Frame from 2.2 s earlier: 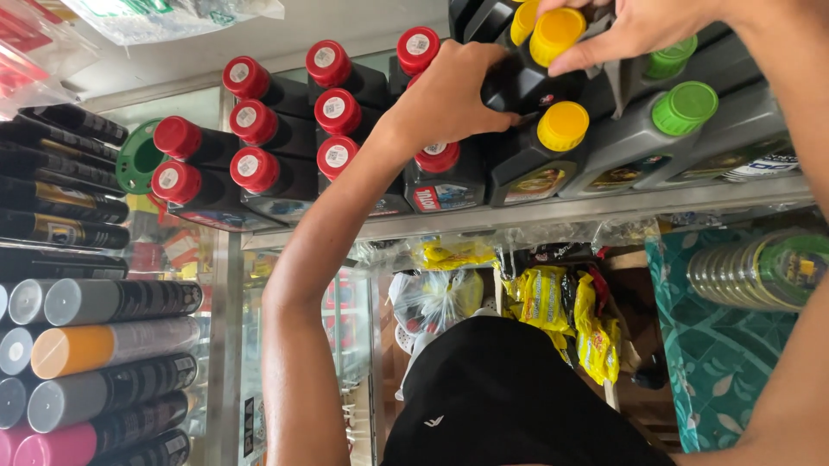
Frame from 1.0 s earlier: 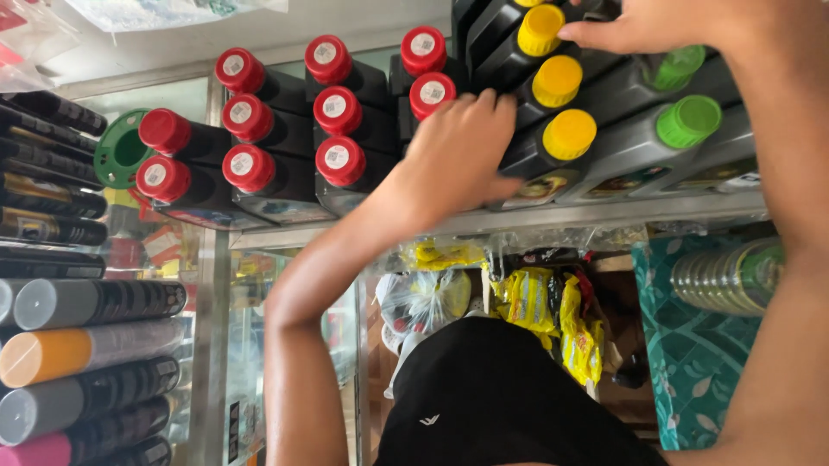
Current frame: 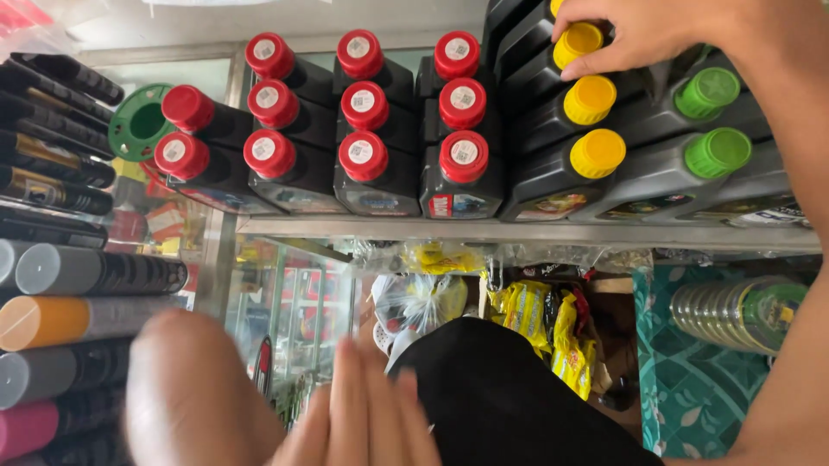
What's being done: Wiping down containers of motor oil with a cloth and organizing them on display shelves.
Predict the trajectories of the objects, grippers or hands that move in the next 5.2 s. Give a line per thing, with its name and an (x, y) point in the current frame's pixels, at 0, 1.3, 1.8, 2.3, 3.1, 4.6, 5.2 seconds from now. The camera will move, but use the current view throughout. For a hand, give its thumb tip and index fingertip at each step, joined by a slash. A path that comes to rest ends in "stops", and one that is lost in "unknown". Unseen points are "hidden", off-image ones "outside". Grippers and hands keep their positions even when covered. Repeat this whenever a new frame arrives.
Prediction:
black oil bottle with yellow cap: (544, 73) (529, 75) hidden outside outside (235, 410) (136, 459)
gray wiping cloth: (661, 76) hidden hidden (358, 307) (246, 360) (352, 322) (349, 295)
left hand: (398, 363)/(378, 363) (595, 59)/outside (485, 208)/(358, 140) (325, 351)/(268, 305) (215, 361)/(191, 328) (311, 313)/(262, 271) (278, 331)/(239, 283)

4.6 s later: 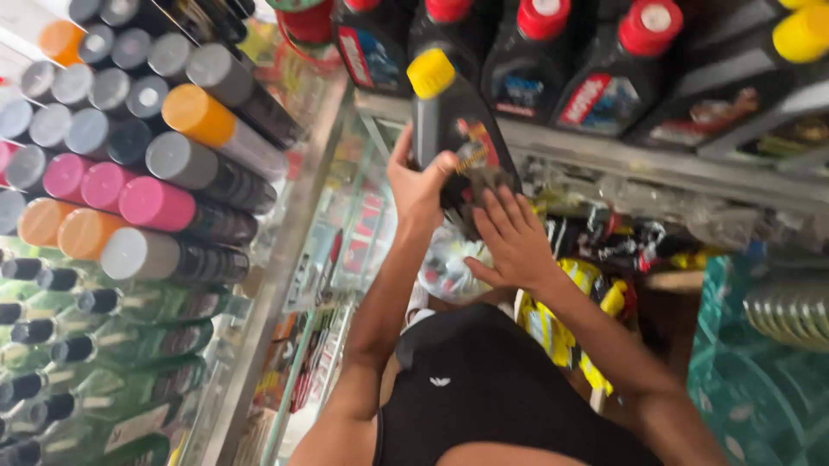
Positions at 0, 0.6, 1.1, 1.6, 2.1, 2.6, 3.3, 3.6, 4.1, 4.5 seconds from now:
black oil bottle with yellow cap: (461, 145) (432, 151) (413, 158) (421, 165) (436, 166) (463, 156) (464, 165) (456, 152) (494, 150) (485, 163)
gray wiping cloth: (487, 185) (489, 161) (459, 228) (472, 186) (481, 175) (493, 137) (499, 149) (499, 216) (534, 249) (518, 91)
left hand: (463, 157)/(414, 122) (436, 158)/(401, 118) (414, 149)/(394, 116) (423, 160)/(395, 127) (438, 166)/(418, 127) (460, 154)/(450, 124) (468, 160)/(459, 134) (429, 132)/(434, 124) (521, 197)/(458, 113) (489, 198)/(480, 151)
right hand: (462, 263)/(473, 201) (440, 235)/(475, 178) (432, 249)/(463, 175) (420, 250)/(445, 195) (427, 239)/(453, 186) (442, 222)/(469, 159) (444, 235)/(468, 168) (452, 248)/(508, 198) (486, 225)/(524, 204) (458, 193)/(493, 83)

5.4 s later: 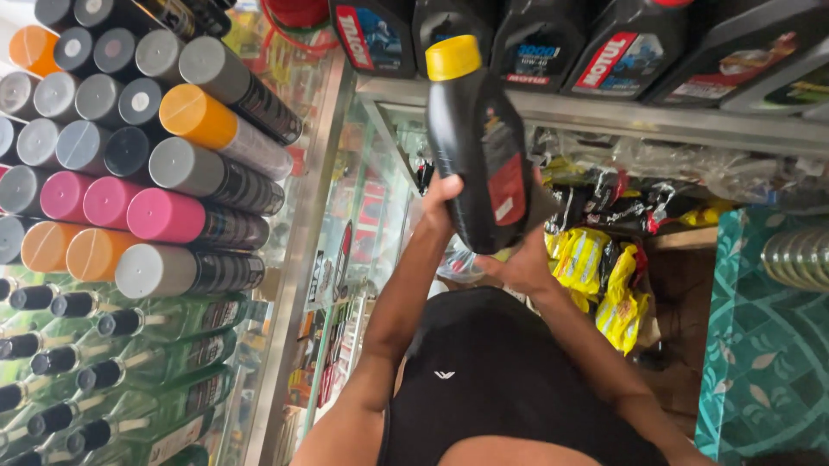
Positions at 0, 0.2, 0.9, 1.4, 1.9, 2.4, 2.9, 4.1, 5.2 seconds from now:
black oil bottle with yellow cap: (478, 153) (534, 140) (511, 129) (532, 132) (548, 134) (533, 136) (534, 143) (511, 162) (504, 153)
gray wiping cloth: (540, 207) (584, 215) (521, 154) (551, 140) (550, 140) (582, 86) (602, 94) (554, 166) (514, 155)
left hand: (466, 177)/(484, 137) (521, 199)/(509, 127) (491, 147)/(479, 126) (504, 153)/(502, 125) (508, 147)/(515, 125) (524, 155)/(532, 128) (532, 154)/(518, 126) (513, 183)/(498, 153) (476, 157)/(482, 140)
right hand: (465, 267)/(506, 185) (487, 238)/(572, 165) (470, 250)/(501, 168) (481, 228)/(523, 153) (477, 221)/(513, 152) (498, 168)/(545, 100) (509, 186)/(564, 105) (497, 218)/(526, 162) (460, 232)/(480, 172)

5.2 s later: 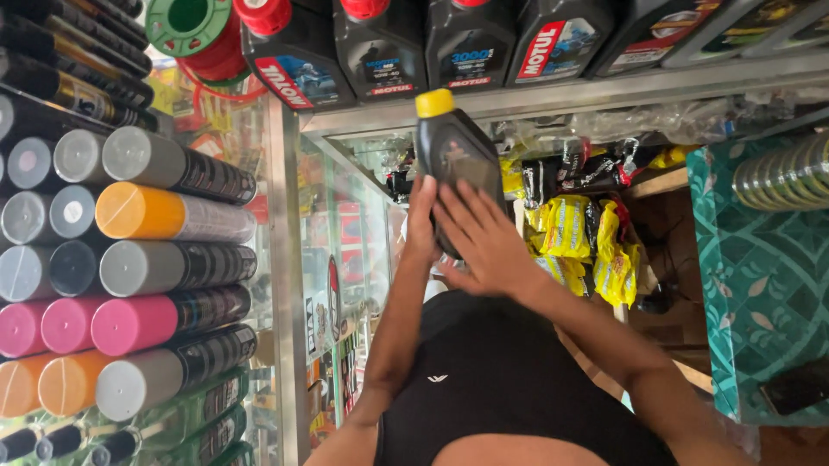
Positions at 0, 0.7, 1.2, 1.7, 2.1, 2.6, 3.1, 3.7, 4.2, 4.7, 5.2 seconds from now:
black oil bottle with yellow cap: (459, 168) (450, 166) (462, 172) (494, 182) (483, 181) (513, 182) (526, 171) (482, 148) (485, 175) (491, 186) (511, 199)
gray wiping cloth: (469, 175) (470, 181) (505, 225) (552, 176) (517, 235) (574, 219) (594, 206) (528, 158) (527, 129) (526, 163) (539, 202)
left hand: (432, 181)/(433, 160) (455, 176)/(426, 158) (478, 196)/(443, 177) (518, 218)/(488, 177) (508, 213)/(479, 181) (525, 216)/(494, 172) (524, 198)/(499, 159) (480, 181)/(475, 155) (490, 205)/(487, 175) (483, 205)/(481, 173) (502, 215)/(498, 172)
right hand: (436, 264)/(439, 200) (444, 241)/(479, 170) (486, 232)/(492, 204) (566, 187)/(536, 171) (525, 224)/(502, 212) (594, 218)/(568, 187) (580, 243)/(575, 229) (465, 258)/(486, 180) (456, 233)/(502, 152) (474, 256)/(490, 192) (498, 242)/(531, 187)

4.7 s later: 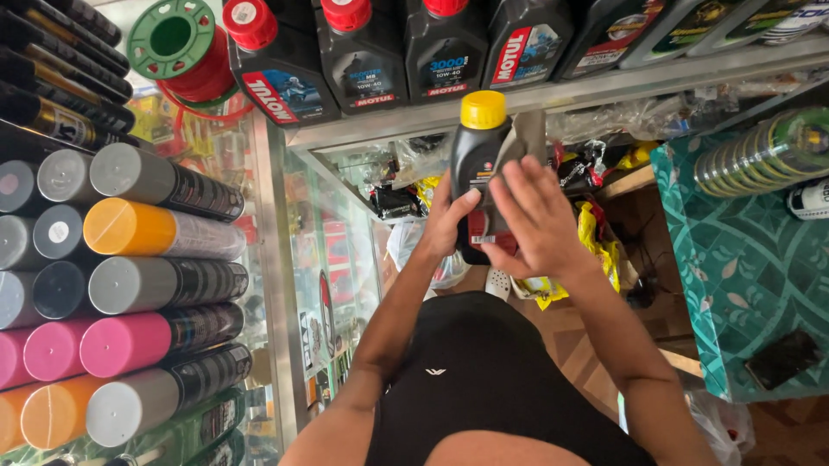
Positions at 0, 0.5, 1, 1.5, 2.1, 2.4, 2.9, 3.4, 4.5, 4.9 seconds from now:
black oil bottle with yellow cap: (487, 175) (507, 186) (477, 151) (477, 161) (489, 144) (489, 142) (439, 151) (395, 163) (438, 173) (439, 166)
gray wiping cloth: (522, 145) (539, 179) (515, 130) (500, 122) (525, 146) (526, 144) (473, 144) (389, 113) (440, 146) (453, 121)
left hand: (481, 194)/(476, 165) (501, 201)/(492, 162) (473, 167)/(465, 144) (473, 173)/(463, 139) (478, 149)/(467, 122) (475, 151)/(469, 120) (427, 160)/(421, 136) (400, 179)/(387, 155) (424, 177)/(415, 160) (449, 170)/(428, 150)
right hand: (481, 240)/(491, 176) (503, 223)/(531, 164) (475, 212)/(479, 164) (485, 190)/(486, 140) (483, 208)/(506, 162) (485, 205)/(507, 160) (452, 211)/(458, 165) (392, 187)/(367, 141) (463, 175)/(457, 150) (459, 187)/(447, 139)

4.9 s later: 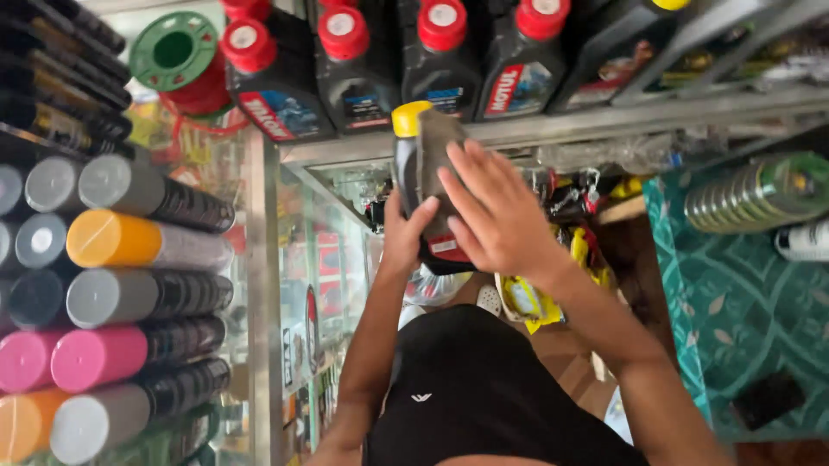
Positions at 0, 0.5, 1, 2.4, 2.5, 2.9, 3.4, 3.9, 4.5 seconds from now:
black oil bottle with yellow cap: (427, 192) (433, 163) (363, 248) (429, 193) (432, 195) (412, 179) (412, 183) (410, 195) (425, 152)
gray wiping cloth: (440, 153) (422, 157) (362, 237) (448, 164) (438, 140) (432, 207) (426, 208) (421, 158) (469, 227)
left hand: (437, 196)/(418, 174) (388, 184)/(416, 164) (366, 254)/(350, 233) (416, 190)/(405, 168) (422, 194)/(416, 169) (401, 179)/(383, 161) (400, 189)/(386, 169) (407, 185)/(389, 175) (476, 199)/(379, 139)
right hand: (444, 218)/(434, 170) (427, 234)/(401, 187) (398, 305)/(365, 252) (427, 235)/(440, 172) (425, 209)/(432, 146) (423, 263)/(418, 221) (420, 266)/(411, 224) (423, 210)/(432, 152) (443, 237)/(483, 185)

